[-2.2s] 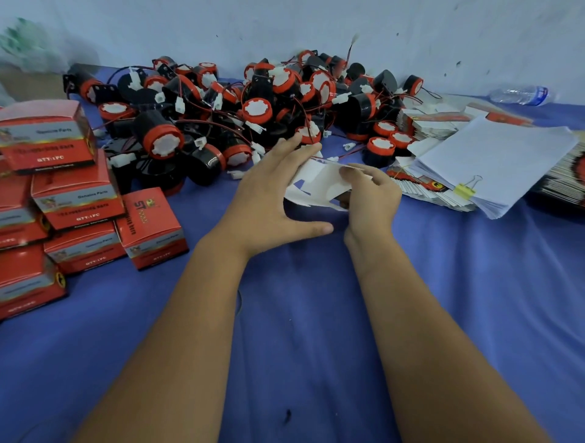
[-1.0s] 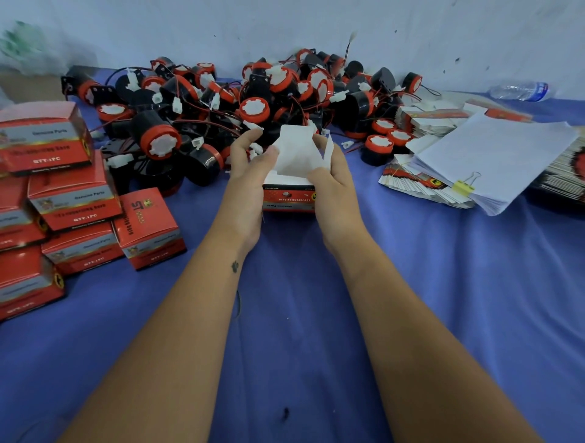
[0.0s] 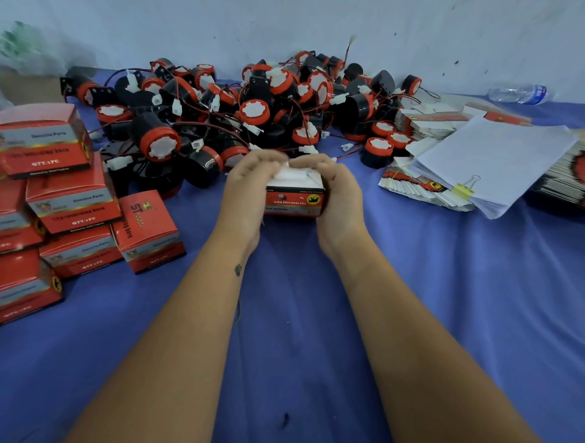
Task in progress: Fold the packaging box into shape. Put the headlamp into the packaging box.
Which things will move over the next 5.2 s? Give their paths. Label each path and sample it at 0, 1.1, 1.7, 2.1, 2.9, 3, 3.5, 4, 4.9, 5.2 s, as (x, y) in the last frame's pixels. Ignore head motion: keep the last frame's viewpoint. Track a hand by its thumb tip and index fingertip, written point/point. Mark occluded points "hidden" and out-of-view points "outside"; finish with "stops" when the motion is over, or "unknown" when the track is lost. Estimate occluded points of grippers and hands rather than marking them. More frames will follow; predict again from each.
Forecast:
red cardboard packaging box: (294, 192) (286, 172) (203, 158) (202, 160) (235, 156) (247, 167) (276, 195) (269, 157) (266, 173) (285, 189)
black and red round headlamp: (232, 154) (232, 154) hidden hidden (320, 152) (335, 158) (261, 161) (270, 163) (269, 185) (277, 190)
left hand: (279, 164)/(287, 157) (256, 155)/(249, 144) (169, 173)/(178, 160) (170, 178)/(178, 168) (198, 162)/(205, 147) (216, 165)/(219, 156) (276, 200)/(265, 172) (250, 150)/(265, 155) (263, 177)/(269, 152) (274, 180)/(274, 152)
right hand: (311, 173)/(291, 167) (307, 179)/(308, 163) (255, 177)/(260, 151) (239, 156)/(244, 148) (331, 151)/(321, 154) (345, 156)/(343, 155) (246, 168)/(271, 134) (261, 168)/(272, 145) (270, 173)/(270, 179) (328, 153)/(312, 162)

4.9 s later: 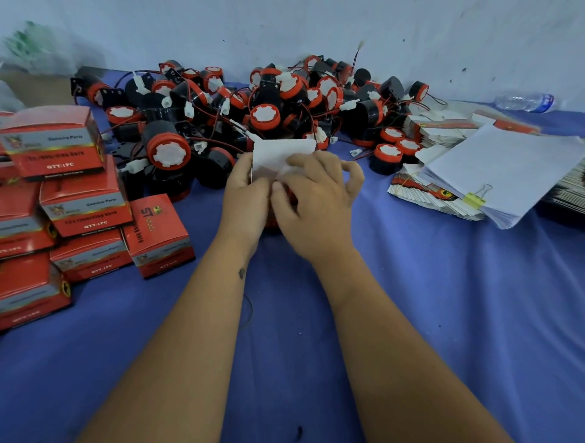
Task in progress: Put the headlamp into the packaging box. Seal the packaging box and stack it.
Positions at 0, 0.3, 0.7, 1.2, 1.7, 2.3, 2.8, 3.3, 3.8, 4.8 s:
red cardboard packaging box: (277, 178) (296, 195) (299, 196) (290, 195) (277, 156) (298, 196) (294, 193) (285, 185) (288, 186) (296, 191)
black and red round headlamp: (282, 192) (288, 196) (289, 197) (287, 193) (291, 194) (296, 195) (291, 196) (284, 194) stops
left hand: (274, 182)/(281, 157) (285, 185)/(286, 157) (302, 186)/(290, 161) (306, 182)/(285, 162) (263, 172)/(271, 168) (302, 167)/(292, 164) (308, 221)/(290, 165) (302, 216)/(286, 170) (294, 182)/(289, 162) (292, 184)/(283, 164)
right hand: (282, 179)/(281, 185) (339, 160)/(323, 169) (333, 157)/(331, 158) (315, 149)/(315, 155) (280, 182)/(278, 184) (323, 145)/(321, 153) (308, 154)/(318, 172) (300, 182)/(309, 186) (304, 186)/(307, 191) (338, 131)/(318, 167)

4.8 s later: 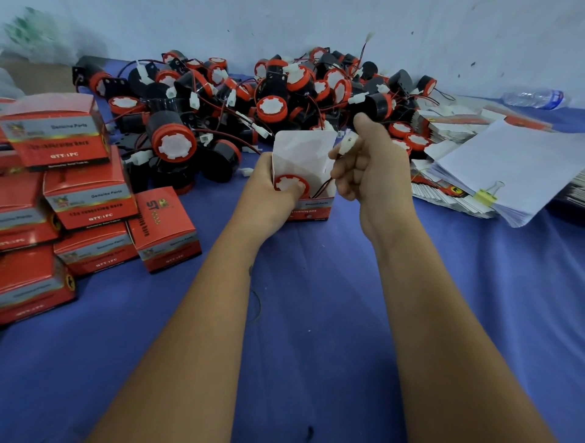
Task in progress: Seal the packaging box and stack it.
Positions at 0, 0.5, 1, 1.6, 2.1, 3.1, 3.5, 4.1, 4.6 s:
left hand: (300, 179)/(292, 158) (302, 178)/(293, 156) (303, 180)/(300, 156) (301, 179)/(297, 156) (301, 177)/(291, 157) (307, 177)/(296, 155) (278, 148)/(293, 156) (270, 162)/(282, 153) (284, 175)/(286, 152)
right hand: (351, 124)/(329, 160) (332, 140)/(320, 167) (325, 166)/(315, 160) (313, 173)/(309, 160) (329, 163)/(312, 168) (319, 174)/(308, 168) (315, 174)/(315, 166) (317, 177)/(337, 170) (316, 178)/(330, 166)

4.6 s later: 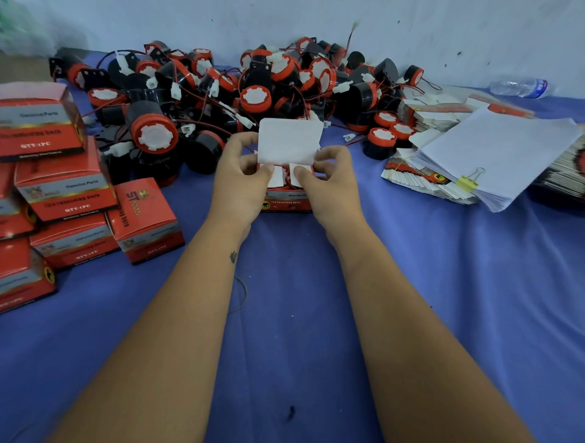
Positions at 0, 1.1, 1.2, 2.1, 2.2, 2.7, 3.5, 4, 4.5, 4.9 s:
red cardboard packaging box: (287, 181) (285, 191) stops
left hand: (268, 164)/(269, 141) (281, 196)/(286, 166) (277, 197)/(284, 167) (273, 179)/(278, 164) (274, 194)/(278, 167) (275, 183)/(283, 164) (265, 172)/(278, 164) (276, 193)/(282, 167) (274, 198)/(278, 162) (274, 202)/(279, 162)
right hand: (299, 167)/(313, 154) (284, 196)/(280, 164) (285, 193)/(281, 164) (285, 183)/(281, 162) (285, 183)/(282, 163) (291, 169)/(283, 165) (287, 177)/(281, 168) (293, 179)/(278, 172) (299, 173)/(279, 168) (299, 175)/(286, 169)

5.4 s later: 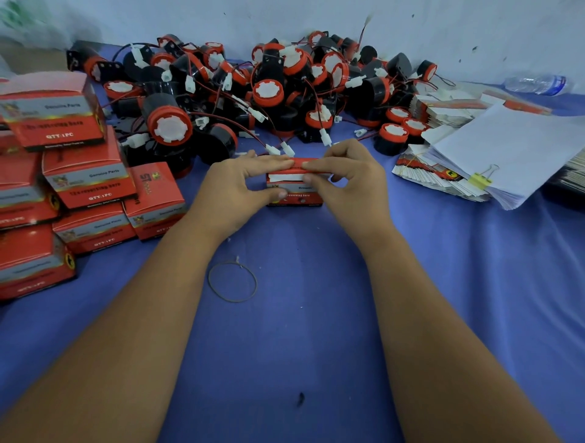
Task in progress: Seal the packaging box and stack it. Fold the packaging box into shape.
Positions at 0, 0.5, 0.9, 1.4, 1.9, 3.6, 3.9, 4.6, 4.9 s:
red cardboard packaging box: (295, 183) (296, 180) (295, 179) (295, 178) (301, 180) (141, 160) (147, 159) stops
red cardboard packaging box: hidden hidden hidden hidden hidden hidden hidden (445, 157) (465, 156)
white paper stack with yellow binder clip: (508, 150) (508, 150) (508, 150) (508, 150) (508, 150) (508, 150) (508, 150) (553, 131) (577, 126)
left hand: (281, 193)/(284, 153) (284, 180)/(281, 145) (278, 186)/(287, 153) (281, 189)/(277, 176) (278, 190)/(297, 176) unknown
right hand: (309, 175)/(308, 160) (305, 169)/(305, 158) (307, 168)/(306, 158) (323, 162)/(314, 159) (315, 176)/(319, 176) (126, 140)/(131, 157) (338, 126)/(338, 116) (445, 175)/(474, 154) (463, 169)/(478, 162)

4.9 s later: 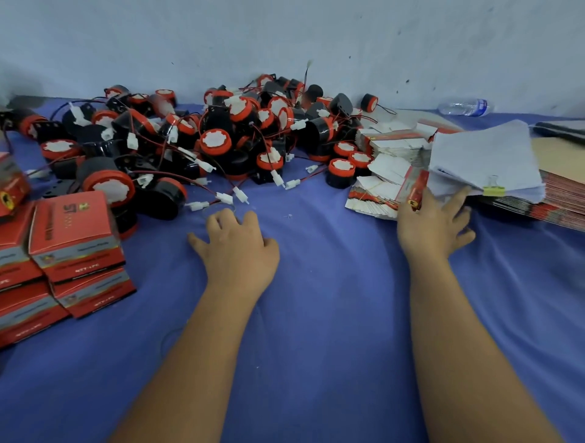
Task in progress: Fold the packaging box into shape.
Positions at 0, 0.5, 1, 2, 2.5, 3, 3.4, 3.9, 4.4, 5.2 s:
red cardboard packaging box: (406, 185) (383, 194) (254, 180) (234, 207) (267, 207) (266, 201) (255, 208) (254, 211) (262, 210) (259, 213)
white paper stack with yellow binder clip: (486, 162) (457, 175) stops
left hand: (261, 236)/(252, 230) (262, 237)/(253, 230) (273, 213)/(282, 213) (222, 191)/(211, 164) (284, 225)/(259, 164) (266, 194)/(256, 172) (240, 180)/(247, 180) (227, 173)/(234, 183) (236, 179)/(244, 167) (244, 196)/(246, 176)
right hand: (406, 198)/(419, 190) (362, 207)/(373, 200) (261, 194)/(264, 202) (255, 216)/(250, 210) (297, 206)/(290, 212) (292, 179)/(285, 173) (259, 190)/(267, 172) (265, 192)/(257, 183) (275, 196)/(269, 178) (273, 202)/(263, 175)

